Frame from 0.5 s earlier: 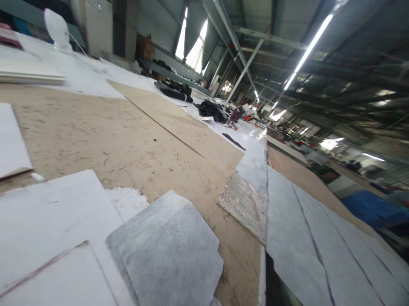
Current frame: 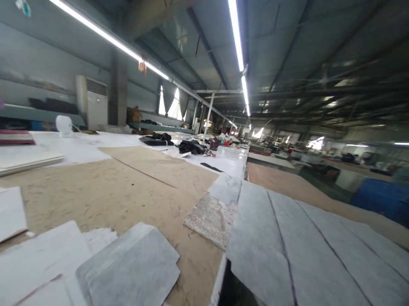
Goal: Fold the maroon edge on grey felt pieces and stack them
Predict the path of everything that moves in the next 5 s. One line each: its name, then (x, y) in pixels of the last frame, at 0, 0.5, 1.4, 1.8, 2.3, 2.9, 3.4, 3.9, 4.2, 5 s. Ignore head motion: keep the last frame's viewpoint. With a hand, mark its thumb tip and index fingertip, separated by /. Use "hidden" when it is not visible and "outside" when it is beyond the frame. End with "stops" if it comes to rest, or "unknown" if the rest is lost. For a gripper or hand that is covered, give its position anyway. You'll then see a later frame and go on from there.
grey felt piece with maroon edge: (130, 269) (130, 269) (130, 269) (136, 256) (140, 248) (202, 212) hidden hidden hidden hidden

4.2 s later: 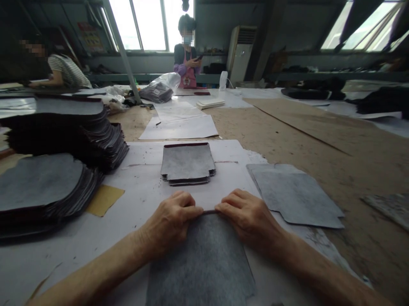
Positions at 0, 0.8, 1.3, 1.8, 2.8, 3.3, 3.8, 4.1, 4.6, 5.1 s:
grey felt piece with maroon edge: (202, 262) (200, 259) (201, 257) (195, 256) (176, 248) (171, 244) (187, 242) (182, 243) (176, 240) (174, 239)
left hand: (193, 210)/(206, 214) (190, 216)/(205, 218) (192, 217)/(206, 219) (196, 218)/(203, 221) (158, 215)/(175, 213) (159, 218)/(170, 215) unknown
right hand: (223, 209)/(217, 212) (231, 217)/(221, 215) (238, 213)/(227, 214) (212, 219)/(203, 219) (189, 220)/(179, 217) (192, 218)/(175, 208) (175, 229)/(172, 226) (182, 216)/(166, 212) (181, 213)/(162, 211) (184, 216)/(161, 210)

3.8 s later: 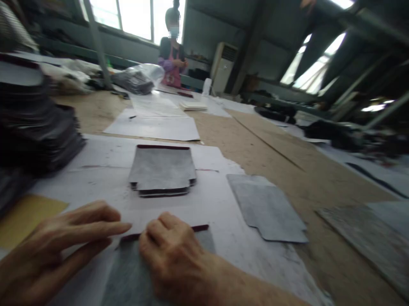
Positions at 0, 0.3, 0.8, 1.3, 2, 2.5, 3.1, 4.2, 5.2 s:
grey felt piece with maroon edge: (157, 279) (160, 282) (158, 279) (158, 279) (159, 282) (157, 277) (136, 251) (167, 169) (167, 170)
right hand: (141, 260)/(138, 255) (153, 240)/(131, 236) (151, 236)/(125, 236) (155, 239)/(123, 235) (154, 242)/(121, 241) (157, 235)/(156, 240) (163, 219)/(170, 231) (186, 144)/(189, 146) (263, 224)/(263, 212)

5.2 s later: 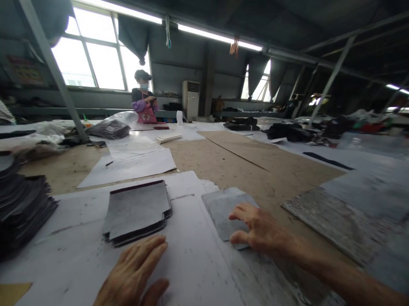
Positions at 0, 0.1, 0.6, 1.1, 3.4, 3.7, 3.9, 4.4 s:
left hand: (161, 278)/(170, 244) (189, 278)/(196, 250) (220, 246)/(223, 234) (217, 236)/(220, 225) unknown
right hand: (232, 234)/(231, 222) (235, 242)/(233, 231) (240, 227)/(234, 235) (236, 227)/(239, 237) (227, 187)/(228, 186) (227, 189)/(230, 188) (226, 191)/(229, 189) (226, 179)/(227, 177)

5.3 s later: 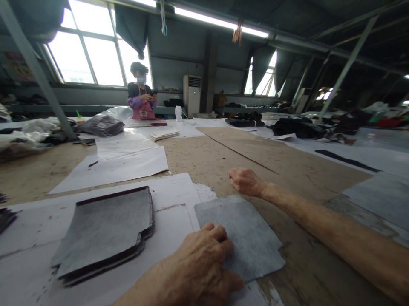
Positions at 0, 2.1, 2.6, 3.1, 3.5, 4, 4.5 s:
grey felt piece with maroon edge: hidden outside (175, 295) outside outside outside outside
left hand: (237, 280)/(234, 275) outside/(169, 305) outside/(160, 286) outside outside outside outside

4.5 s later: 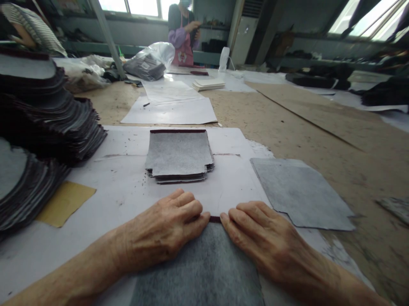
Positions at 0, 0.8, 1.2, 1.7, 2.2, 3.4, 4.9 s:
grey felt piece with maroon edge: (199, 269) (220, 272) (219, 267) (222, 267) (221, 265) (222, 272) (185, 269)
left hand: (200, 228)/(211, 221) (217, 225)/(221, 235) (210, 224)/(231, 229) (207, 238)/(250, 223) (211, 243)/(249, 226) (211, 238)/(243, 228) (168, 217)/(191, 218)
right hand: (237, 233)/(220, 222) (231, 233)/(225, 231) (288, 237)/(264, 220) (275, 252)/(247, 232) (275, 250)/(248, 231) (278, 249)/(256, 237) (220, 234)/(202, 221)

